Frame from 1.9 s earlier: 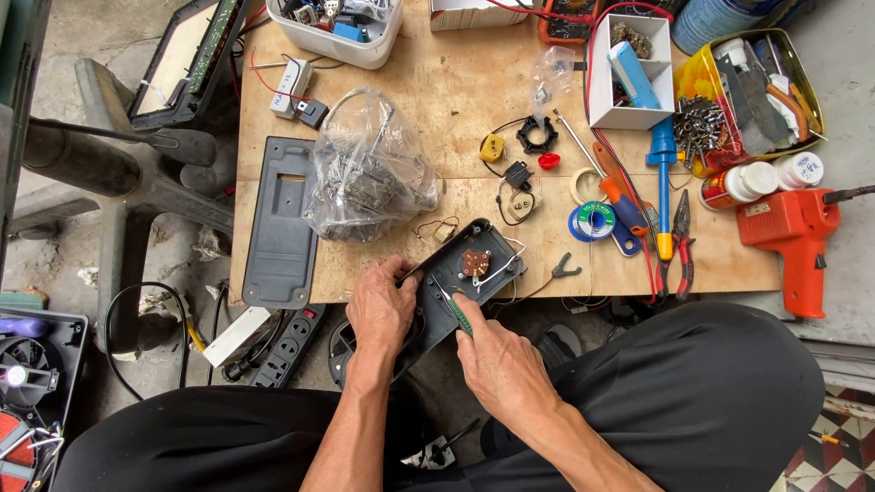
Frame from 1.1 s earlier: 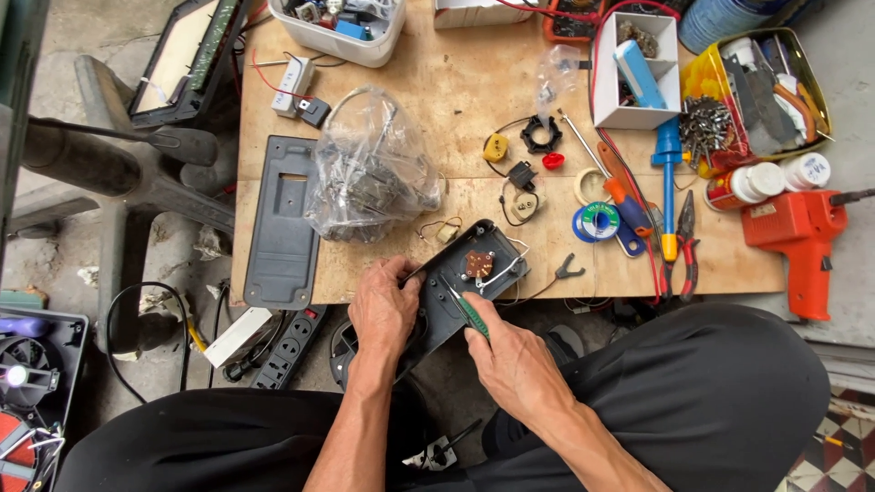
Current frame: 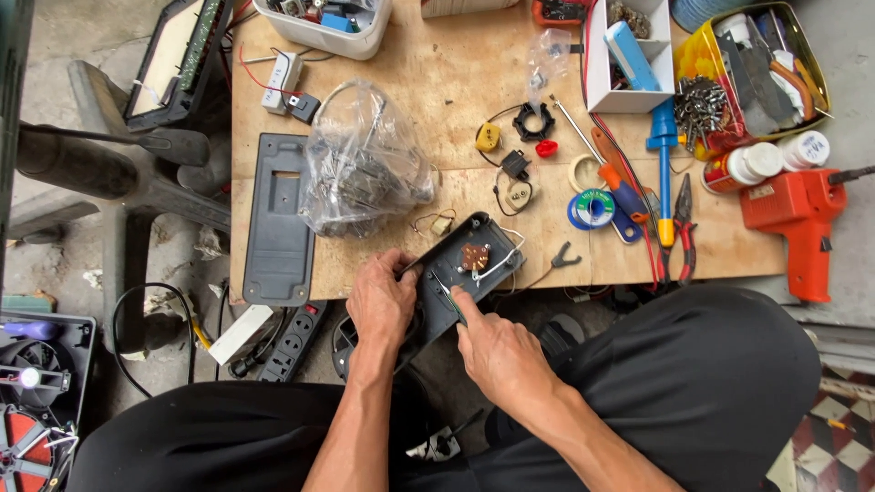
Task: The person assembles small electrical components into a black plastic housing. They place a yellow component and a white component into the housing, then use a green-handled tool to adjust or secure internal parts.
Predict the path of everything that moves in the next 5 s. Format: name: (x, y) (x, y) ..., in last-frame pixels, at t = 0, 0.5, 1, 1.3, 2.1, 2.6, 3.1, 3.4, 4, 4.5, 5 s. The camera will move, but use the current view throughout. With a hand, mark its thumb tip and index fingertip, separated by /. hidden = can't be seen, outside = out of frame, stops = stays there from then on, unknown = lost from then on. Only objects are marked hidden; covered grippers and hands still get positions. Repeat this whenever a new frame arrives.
green utility knife: (459, 307) (470, 313) (485, 306) (477, 310) (478, 315) (488, 309) (503, 306) (492, 310) (472, 321) (498, 310) (491, 310)
right hand: (462, 340)/(457, 295) (483, 345)/(448, 298) (467, 323)/(462, 289) (463, 332)/(461, 292) (491, 344)/(452, 296) (501, 336)/(456, 292) (473, 320)/(465, 290) (470, 325)/(462, 290) (465, 343)/(455, 295) (474, 319)/(464, 288) (468, 325)/(461, 291)

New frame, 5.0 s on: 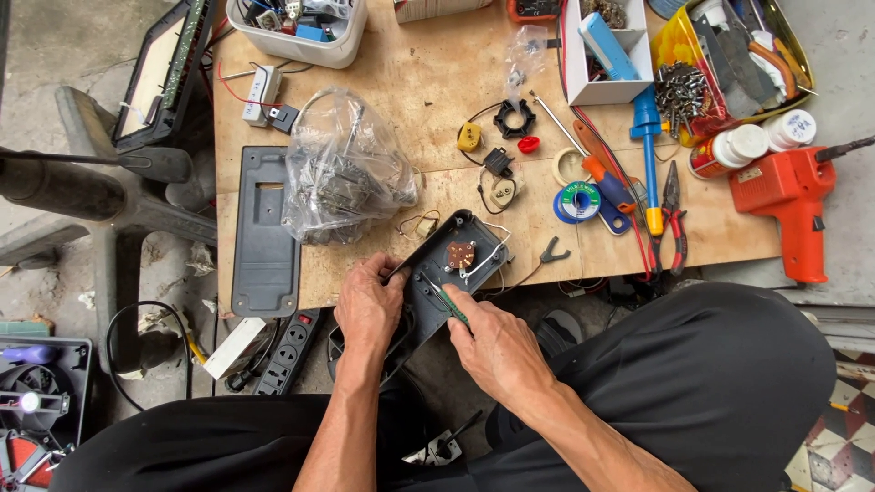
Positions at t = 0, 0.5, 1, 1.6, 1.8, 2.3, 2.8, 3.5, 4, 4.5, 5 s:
black plastic housing: (428, 284) (425, 285) (428, 285) (438, 293) (437, 302) (410, 286) (403, 290) (425, 292) (427, 295) (423, 294) (430, 297)
green utility knife: (455, 307) (459, 308) (453, 303) (572, 170) (566, 150) (530, 143) (521, 176) stops
cream round switch component: (502, 191) (502, 191) (502, 191) (502, 191) (502, 191) (502, 191) (497, 187) (524, 133) (473, 202) (416, 266) (406, 270)
left hand: (405, 273)/(402, 273) (404, 268)/(400, 273) (406, 272)/(402, 273) (411, 271)/(410, 272) (409, 277)/(414, 292) (371, 271)/(393, 289) (363, 275)/(367, 280) (389, 279)/(390, 280) (393, 283)/(398, 278) (390, 291)/(393, 268) (401, 294)/(406, 304)
right hand: (451, 323)/(443, 289) (462, 330)/(440, 288) (457, 321)/(444, 286) (558, 200)/(583, 162) (554, 179)/(583, 138) (529, 185)/(506, 151) (514, 208)/(506, 172) (537, 143)/(541, 122) (486, 210)/(468, 191) (428, 280)/(418, 251) (425, 279)/(410, 255)

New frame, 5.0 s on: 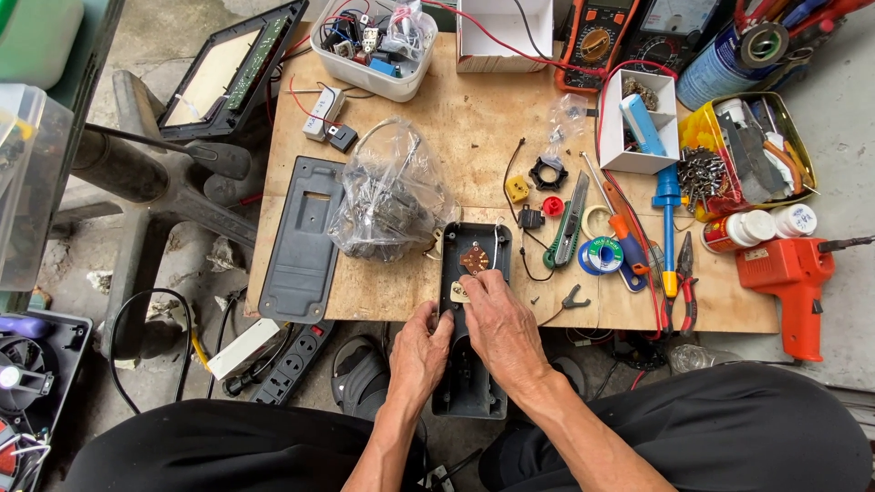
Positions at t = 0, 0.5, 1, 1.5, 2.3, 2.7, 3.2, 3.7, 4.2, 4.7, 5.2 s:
black plastic housing: (472, 321) (471, 321) (469, 316) (469, 317) (465, 321) (467, 323) (467, 322) (460, 318) (458, 304) (451, 310) (448, 311)
green utility knife: (567, 227) (567, 227) (567, 227) (567, 227) (567, 227) (567, 227) (567, 227) (567, 227) (581, 214) (631, 209) (510, 310)
cream round switch component: (461, 291) (454, 293) (452, 286) (455, 287) (445, 288) (447, 288) (447, 285) (540, 242) (521, 241) stops
left hand: (447, 314)/(446, 324) (451, 315)/(440, 291) (446, 297)/(436, 289) (448, 301)/(438, 292) (440, 308)/(436, 277) (442, 310)/(436, 283) (441, 308)/(439, 282) (433, 301)/(434, 301) (430, 287)/(434, 278) (432, 295)/(430, 283) (436, 300)/(423, 286)
right hand: (472, 303)/(462, 278) (467, 306)/(457, 282) (466, 306)/(455, 278) (466, 303)/(458, 278) (457, 296)/(454, 286) (459, 299)/(458, 287) (457, 297)/(459, 285) (538, 261)/(548, 244) (560, 238)/(589, 209) (633, 215)/(615, 206) (501, 335)/(500, 321)

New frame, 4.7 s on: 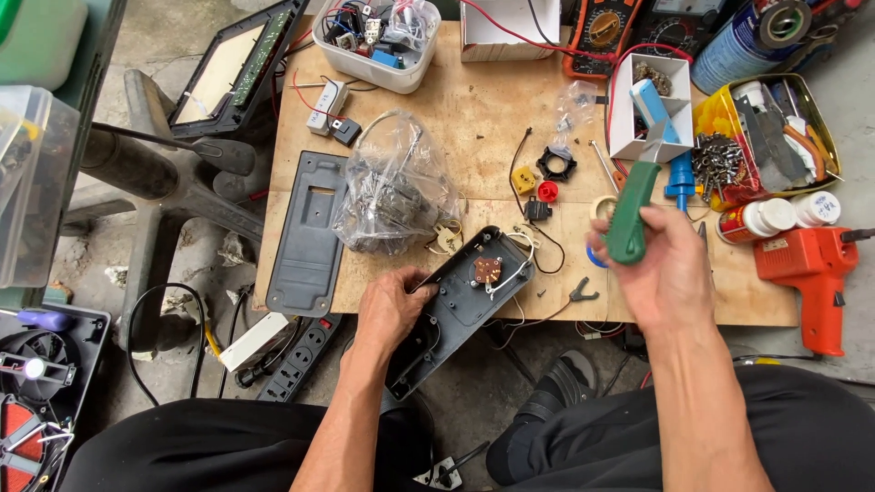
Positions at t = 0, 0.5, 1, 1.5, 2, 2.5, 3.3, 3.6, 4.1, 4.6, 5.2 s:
green utility knife: (633, 205) (506, 310) (481, 332) (478, 332) (479, 332) (476, 331) stops
left hand: (432, 293)/(430, 281) (436, 297)/(423, 283) (439, 301)/(427, 297) stops
right hand: (635, 211)/(618, 202) (498, 335)/(499, 320) (481, 351)/(478, 316) (480, 352)/(475, 317) (480, 351)/(477, 316) (478, 355)/(475, 319) (468, 368)/(472, 322) (468, 369)/(472, 323) (468, 369)/(468, 321) (478, 360)/(470, 313) (473, 357)/(468, 309)

